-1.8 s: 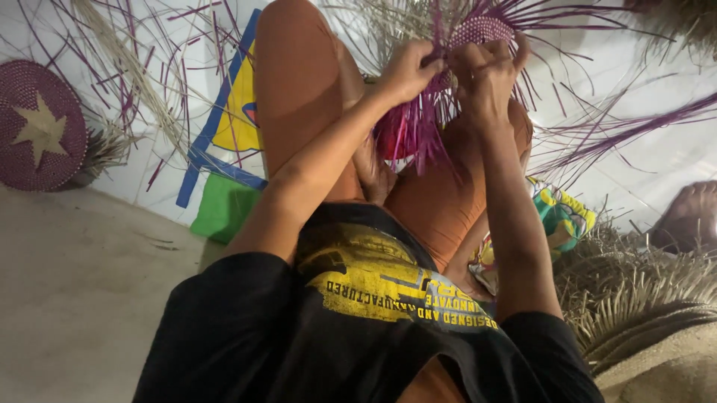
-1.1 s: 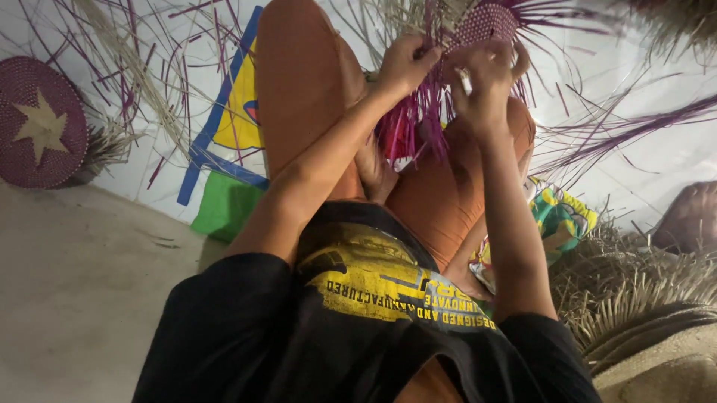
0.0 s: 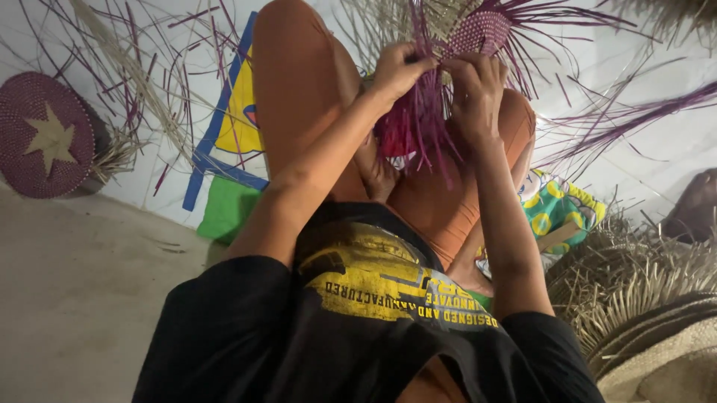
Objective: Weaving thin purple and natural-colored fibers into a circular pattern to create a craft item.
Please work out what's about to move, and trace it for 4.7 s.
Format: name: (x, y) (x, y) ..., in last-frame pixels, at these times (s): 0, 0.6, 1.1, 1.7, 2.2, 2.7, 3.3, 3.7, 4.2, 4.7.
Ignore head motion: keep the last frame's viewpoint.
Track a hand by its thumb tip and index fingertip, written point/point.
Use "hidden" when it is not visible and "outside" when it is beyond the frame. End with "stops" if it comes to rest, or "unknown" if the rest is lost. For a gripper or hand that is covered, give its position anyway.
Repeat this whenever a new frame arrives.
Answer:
left hand: (431, 66)/(433, 62) (435, 68)/(434, 65) (436, 62)/(433, 66) (434, 65)/(431, 65) (441, 62)/(437, 51) (444, 60)/(445, 52) (451, 62)/(437, 72) (426, 71)/(418, 58) (429, 71)/(411, 73) (419, 79)/(417, 81)
right hand: (454, 73)/(444, 64) (446, 70)/(443, 72) (440, 50)/(448, 50) (449, 59)/(445, 52) (450, 65)/(450, 56) (460, 52)/(463, 47) (477, 67)/(465, 89) (446, 82)/(440, 83) (440, 82)/(431, 83) (441, 85)/(433, 89)

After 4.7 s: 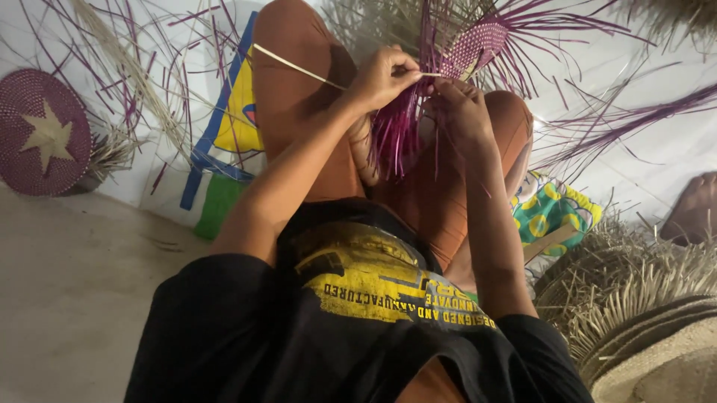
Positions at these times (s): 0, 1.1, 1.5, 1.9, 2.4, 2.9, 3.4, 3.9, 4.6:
left hand: (420, 78)/(418, 81) (420, 68)/(421, 70) (426, 67)/(421, 71) (422, 60)/(421, 54) (428, 58)/(430, 57) (426, 61)/(426, 62) (430, 62)/(426, 66) (432, 58)/(429, 62) (435, 59)/(432, 58)
right hand: (443, 85)/(435, 88) (432, 68)/(440, 60) (445, 55)/(444, 64) (432, 54)/(436, 53) (435, 65)/(435, 66) (438, 71)/(443, 64) (445, 65)/(444, 59) (439, 65)/(450, 57) (441, 71)/(446, 68)

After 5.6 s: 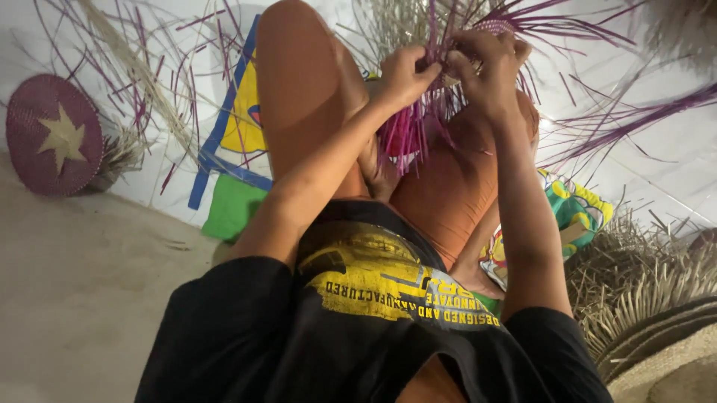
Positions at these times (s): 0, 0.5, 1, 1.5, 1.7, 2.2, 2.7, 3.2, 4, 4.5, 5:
purple and natural fiber weaving: (450, 54) (451, 55) (452, 53) (453, 52) (453, 55) (454, 60) stops
left hand: (436, 67)/(425, 68) (441, 70)/(432, 73) (439, 68)/(429, 69) (434, 63)/(433, 66) (438, 60)/(437, 59) (438, 79)/(431, 78) (449, 78)/(433, 92) (445, 74)/(420, 101) (445, 73)/(423, 51) (424, 79)/(423, 77) (425, 76)/(426, 76)
right hand: (452, 60)/(453, 37) (444, 46)/(454, 44) (452, 55)/(457, 48) (449, 64)/(458, 67) (439, 96)/(439, 85) (446, 79)/(444, 72) (443, 100)/(439, 87) (450, 92)/(442, 101) (449, 87)/(441, 93) stops

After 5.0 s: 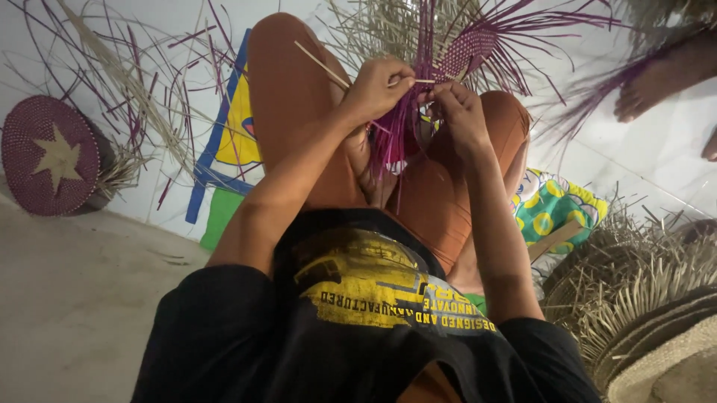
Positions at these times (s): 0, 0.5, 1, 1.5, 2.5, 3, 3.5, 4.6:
left hand: (411, 81)/(412, 82) (411, 79)/(413, 78) (411, 79)/(411, 82) (415, 80)/(419, 78) (413, 72)/(416, 69) (415, 73)/(418, 70) (421, 78)/(417, 82) (421, 71)/(425, 72)
right hand: (440, 91)/(430, 95) (425, 86)/(424, 74) (418, 79)/(428, 76) (423, 72)/(425, 67) (421, 78)/(420, 75) (425, 73)/(432, 66) (428, 62)/(434, 61) (428, 70)/(434, 65)

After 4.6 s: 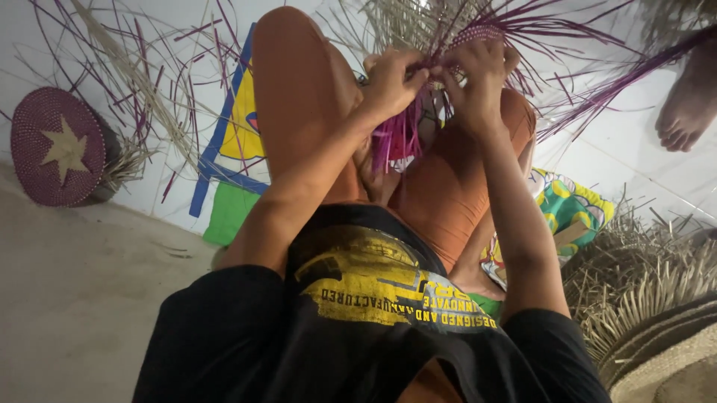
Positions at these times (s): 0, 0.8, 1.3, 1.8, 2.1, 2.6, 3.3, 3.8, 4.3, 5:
purple and natural fiber weaving: (444, 60) (446, 61) (445, 62) (453, 52) (458, 56) (465, 72) (468, 79) (457, 77) (450, 74) (446, 65)
left hand: (428, 72)/(432, 73) (424, 78)/(412, 88) (431, 75)/(424, 76) (437, 77)/(431, 65) (439, 71)/(429, 69) (425, 83)/(416, 88) (425, 72)/(417, 76) (427, 94)/(430, 87) (419, 88)/(420, 88) (417, 79)/(416, 84)
right hand: (436, 71)/(442, 66) (425, 77)/(435, 84) (451, 61)/(449, 53) (444, 75)/(448, 72) (442, 83)/(454, 84) (379, 107)/(374, 100) (379, 124)/(376, 122) (443, 103)/(438, 119) (437, 98)/(426, 111) (429, 74)/(443, 74)

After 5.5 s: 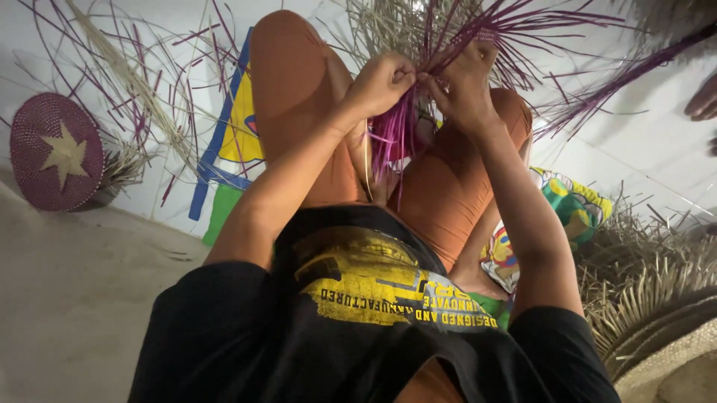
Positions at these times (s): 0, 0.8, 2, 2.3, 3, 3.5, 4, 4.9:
left hand: (410, 80)/(408, 83) (408, 76)/(411, 73) (416, 78)/(415, 79) (414, 76)/(416, 69) (418, 78)/(415, 74) (427, 84)/(428, 84) (432, 89)/(423, 78) (411, 97)/(413, 90)
right hand: (421, 77)/(425, 73) (421, 74)/(424, 67) (424, 71)/(423, 79) (427, 74)/(429, 68) (426, 68)/(436, 69) (438, 89)/(433, 88) (435, 88)/(432, 83) (431, 97)/(426, 108)

